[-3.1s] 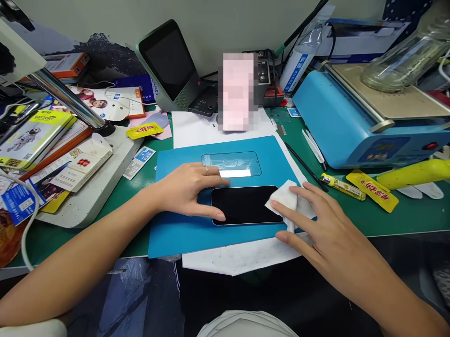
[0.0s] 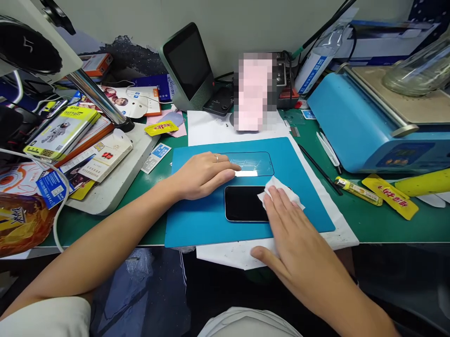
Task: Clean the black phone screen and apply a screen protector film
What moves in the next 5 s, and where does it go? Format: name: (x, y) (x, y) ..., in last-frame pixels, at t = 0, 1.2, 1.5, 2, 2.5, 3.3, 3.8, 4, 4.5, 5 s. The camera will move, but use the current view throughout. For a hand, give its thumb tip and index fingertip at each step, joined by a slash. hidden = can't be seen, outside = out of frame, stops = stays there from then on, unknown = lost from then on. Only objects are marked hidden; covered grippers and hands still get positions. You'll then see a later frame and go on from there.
white cleaning cloth: (281, 196) (234, 202) (284, 201) (312, 167) stops
clear screen protector: (244, 165) (244, 165) (244, 165) (244, 165) (245, 164) (247, 182) (263, 202) stops
left hand: (234, 171)/(240, 173) (231, 165)/(236, 156) (234, 175)/(236, 152) (229, 174)/(236, 148) (228, 175)/(251, 150) (240, 233)/(256, 159) (230, 185)/(237, 189) (229, 186)/(236, 188) (231, 188)/(236, 190) (231, 189)/(236, 191)
right hand: (249, 243)/(261, 193) (204, 279)/(216, 209) (262, 257)/(268, 203) (302, 197)/(313, 151) (277, 169)/(281, 148) (265, 215)/(263, 172) (282, 220)/(270, 186) stops

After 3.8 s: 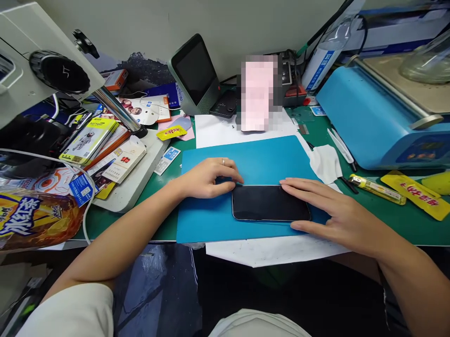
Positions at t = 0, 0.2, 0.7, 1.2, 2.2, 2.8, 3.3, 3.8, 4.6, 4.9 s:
left hand: (237, 185)/(244, 188) (236, 186)/(243, 188) (238, 187)/(243, 189) (238, 189)/(243, 191) (238, 188)/(243, 190) (238, 188)/(243, 191) (237, 188)/(243, 190) (249, 214)/(247, 189) (257, 219)/(247, 183) (260, 222)/(245, 185)
right hand: (291, 219)/(277, 185) (292, 216)/(279, 185) (292, 218)/(278, 185) (291, 217)/(279, 183) (292, 216)/(279, 185) (291, 216)/(279, 186) (299, 222)/(284, 181) (326, 204)/(291, 175) (287, 219)/(280, 185) (290, 222)/(280, 187)

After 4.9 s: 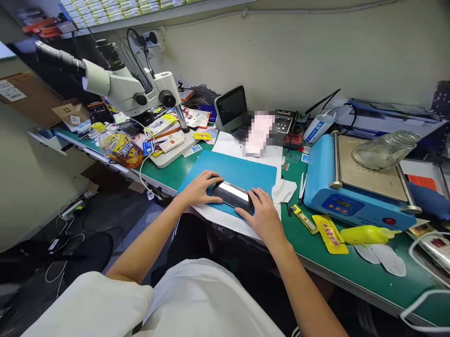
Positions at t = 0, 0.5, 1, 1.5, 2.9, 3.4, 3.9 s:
white cleaning cloth: (284, 191) (284, 191) (284, 191) (284, 191) (220, 189) (223, 194) (218, 198)
left hand: (223, 201)/(225, 180) (222, 201)/(223, 178) (219, 200)/(222, 180) (222, 199)/(224, 179) (216, 183)/(220, 185) (219, 205)/(226, 187) (218, 204)/(222, 191)
right hand: (237, 206)/(244, 189) (233, 207)/(247, 187) (237, 205)/(246, 186) (267, 189)/(270, 191) (253, 198)/(252, 191) stops

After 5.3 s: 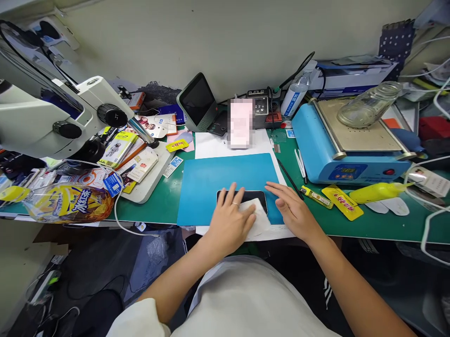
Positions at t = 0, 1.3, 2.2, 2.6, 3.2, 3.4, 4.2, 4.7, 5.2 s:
white cleaning cloth: (255, 218) (239, 209) (242, 207) (237, 216) (237, 206) (237, 202) (251, 212) (253, 213) (257, 213)
left hand: (255, 214)/(257, 205) (236, 205)/(238, 201) (247, 214)/(244, 199) (246, 229)/(243, 207) (253, 219)/(242, 197) (254, 216)/(242, 194) (271, 237)/(261, 213) (276, 236)/(264, 211) (279, 236)/(265, 207)

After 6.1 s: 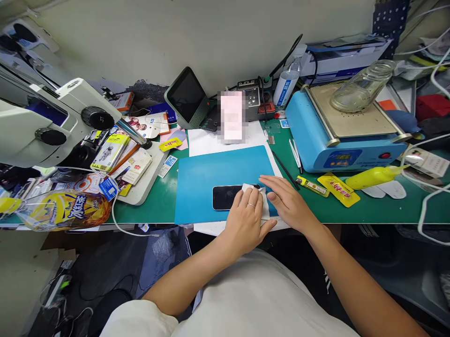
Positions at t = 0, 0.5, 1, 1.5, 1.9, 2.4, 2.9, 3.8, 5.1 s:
white cleaning cloth: (257, 199) (258, 203) (257, 201) (256, 199) (254, 209) (255, 198) (225, 197) (238, 208) (222, 196)
left hand: (277, 219)/(262, 193) (278, 224)/(262, 195) (275, 221)/(261, 193) (276, 218)/(260, 191) (277, 232)/(259, 203) (274, 215)/(259, 189) (237, 209)/(227, 190) (255, 233)/(251, 208) (241, 211)/(227, 189)

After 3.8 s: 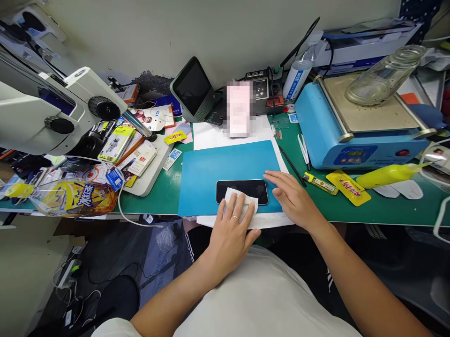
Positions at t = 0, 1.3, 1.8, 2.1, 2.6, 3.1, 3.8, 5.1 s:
white cleaning cloth: (242, 202) (225, 190) (241, 194) (256, 185) (257, 178) (227, 185) (230, 197) (257, 187)
left hand: (259, 228)/(255, 203) (244, 206)/(231, 183) (264, 222)/(250, 192) (280, 214)/(264, 183) (285, 206)/(267, 175) (246, 201)/(233, 179) (249, 220)/(239, 194) (276, 206)/(264, 183)

